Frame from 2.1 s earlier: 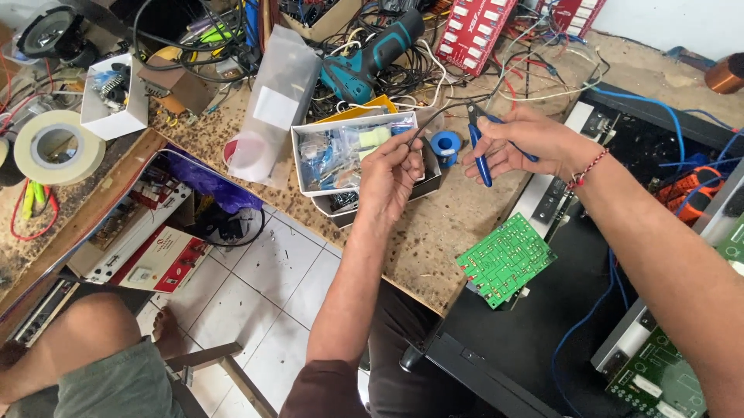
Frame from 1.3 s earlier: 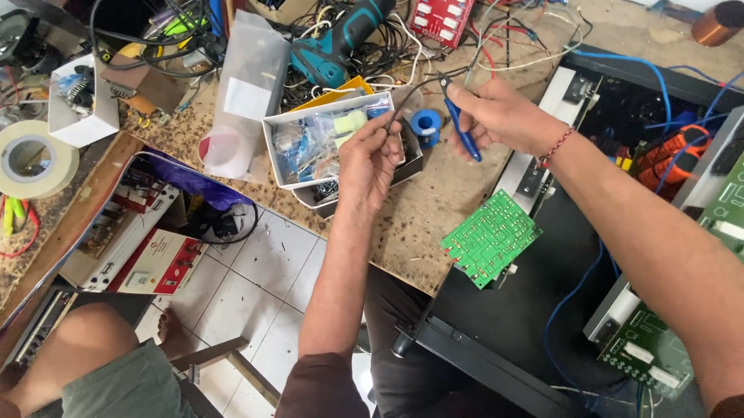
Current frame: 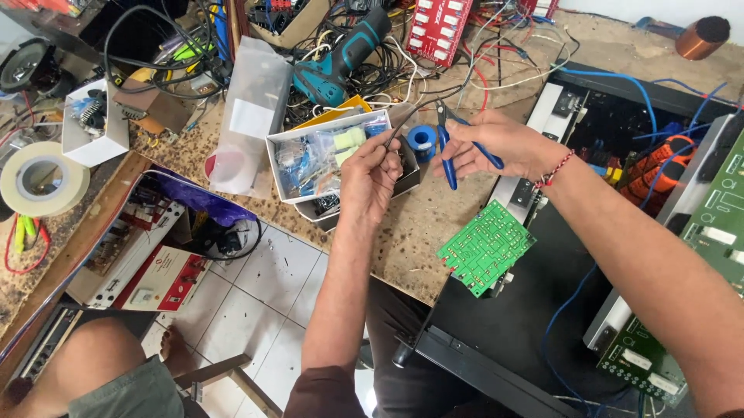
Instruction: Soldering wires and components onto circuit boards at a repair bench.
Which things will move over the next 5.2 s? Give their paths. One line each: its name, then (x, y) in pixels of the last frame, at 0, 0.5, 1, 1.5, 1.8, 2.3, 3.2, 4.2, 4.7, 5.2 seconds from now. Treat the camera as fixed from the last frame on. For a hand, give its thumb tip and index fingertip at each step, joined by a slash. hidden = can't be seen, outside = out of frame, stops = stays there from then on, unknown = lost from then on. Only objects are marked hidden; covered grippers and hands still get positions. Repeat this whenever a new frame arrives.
blue-handled wire cutters: (450, 138) (447, 137) (455, 135) (453, 150) (452, 157) stops
short black wire: (406, 116) (408, 115) (399, 117) (437, 157) (484, 225) outside hidden outside outside hidden
left hand: (383, 150)/(393, 132) (384, 150)/(394, 132) (384, 151)/(394, 133) (414, 187)/(422, 169) (455, 230)/(470, 220) outside outside outside outside outside
right hand: (442, 121)/(442, 159) (447, 103)/(454, 151) (449, 106)/(455, 149) (444, 147)/(459, 145) (509, 173)/(535, 186) outside outside unknown

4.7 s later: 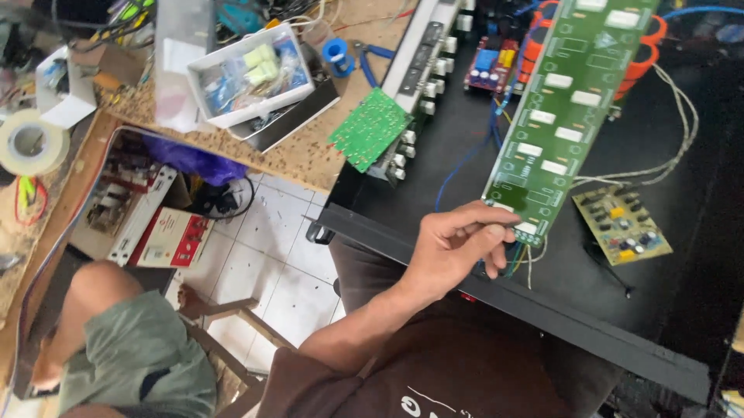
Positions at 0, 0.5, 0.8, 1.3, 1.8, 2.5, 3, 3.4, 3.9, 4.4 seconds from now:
short black wire: (500, 226) hidden hidden hidden hidden (624, 376) (682, 380) (683, 394) (679, 399) (693, 416)
orange and black scissors: hidden hidden (597, 316) (742, 410) outside (593, 409) outside outside outside outside
left hand: (501, 231)/(516, 217) (527, 228)/(553, 213) (604, 278)/(624, 296) outside outside/(627, 402) (615, 376)/(645, 372) (683, 380)/(706, 389) (683, 400)/(717, 401) (701, 417)/outside outside

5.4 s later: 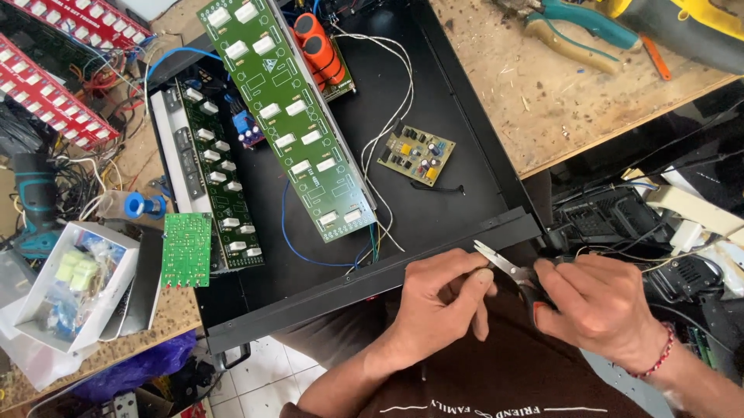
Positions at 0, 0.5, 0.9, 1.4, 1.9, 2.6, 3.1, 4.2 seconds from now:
short black wire: (484, 268) (467, 337) (461, 337) (457, 324) (455, 346) (477, 270) (467, 265) (445, 343)
orange and black scissors: (522, 280) (514, 284) (522, 282) (519, 285) (532, 288) (517, 285) (509, 280) (505, 283)
left hand: (488, 270)/(496, 281) (482, 273)/(507, 280) (485, 270)/(499, 288) (487, 271)/(499, 299) (487, 273)/(498, 290) (482, 272)/(491, 278) (472, 269)/(478, 289) (474, 271)/(480, 299)
right hand: (548, 277)/(542, 269) (544, 295)/(525, 257) (554, 280)/(543, 274) (553, 296)/(532, 263) (568, 291)/(561, 287) (505, 300)/(526, 264) (494, 299)/(517, 263) (538, 292)/(517, 264)

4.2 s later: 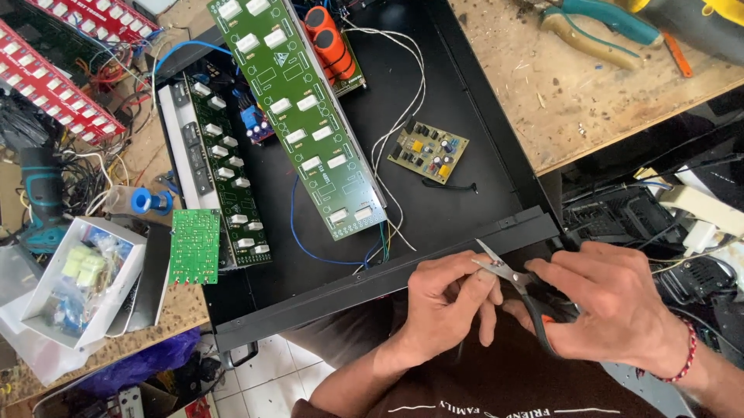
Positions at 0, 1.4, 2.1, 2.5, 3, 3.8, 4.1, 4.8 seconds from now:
short black wire: (462, 345) (427, 262) (422, 269) (421, 271) (426, 267) (462, 283) (452, 277) (421, 205)
orange and black scissors: (521, 284) (554, 67) (544, 85) stops
left hand: (492, 272)/(498, 301) (428, 263)/(441, 258) (397, 273)/(417, 281) (403, 268)/(405, 272) (402, 273)/(423, 276) (450, 285)/(444, 291) (428, 313)/(431, 319) (424, 208)/(442, 190)
right hand: (554, 293)/(534, 265) (582, 82)/(578, 56) (435, 272)/(441, 264) (449, 247)/(451, 280) (441, 253)/(434, 258) (469, 286)/(472, 283) (488, 291)/(487, 286) (592, 88)/(579, 99)

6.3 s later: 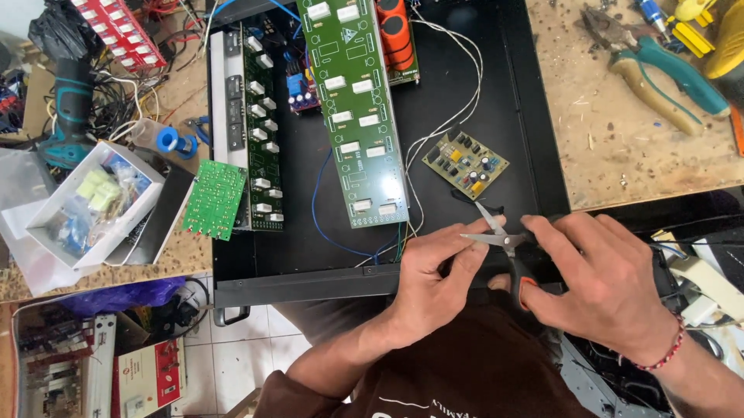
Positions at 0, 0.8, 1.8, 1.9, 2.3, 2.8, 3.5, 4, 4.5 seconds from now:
short black wire: (479, 240) (487, 242) (427, 332) (421, 335) (434, 339) (522, 287) (460, 264) (581, 261) (546, 253)
orange and black scissors: (514, 248) (527, 254) (535, 272) (543, 279) (600, 307) (663, 174) (613, 112) stops
left hand: (480, 242)/(479, 271) (489, 244)/(499, 264) (499, 264)/(513, 284) (507, 268)/(515, 291) (579, 292)/(577, 317) (585, 310)/(595, 313) (439, 205)/(454, 195) (464, 221)/(474, 180) (551, 279)/(566, 239)
right hand: (510, 262)/(531, 221) (557, 262)/(553, 240) (564, 283)/(553, 242) (564, 290)/(564, 250) (631, 314)/(628, 298) (654, 195)/(682, 215) (522, 299)/(514, 276) (613, 275)/(607, 260) (587, 265)/(589, 248)

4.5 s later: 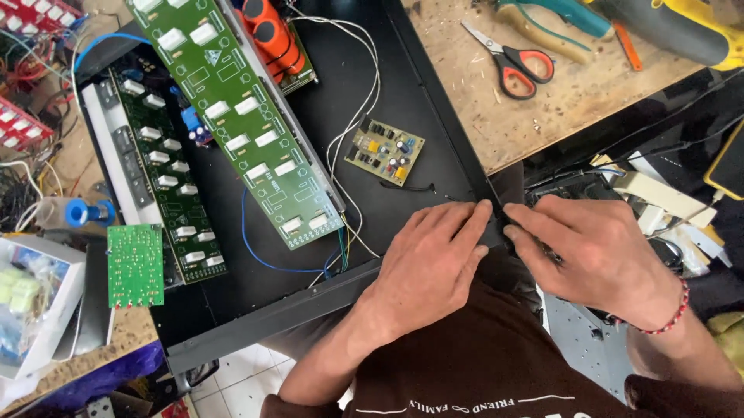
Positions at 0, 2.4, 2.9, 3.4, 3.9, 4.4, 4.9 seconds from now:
short black wire: (495, 211) (478, 196) (478, 196) hidden hidden hidden hidden
blue solder spool: (87, 214) hidden (243, 192) (516, 229) (479, 219) (460, 213) (473, 225)
orange soldering iron: hidden hidden hidden (642, 200) (613, 187) (600, 187) (598, 188)
left hand: (482, 249)/(486, 205) (86, 203)/(96, 201) (252, 205)/(241, 169) (523, 256)/(536, 192) (483, 205)/(506, 170) (463, 205)/(497, 182) (476, 214)/(510, 205)

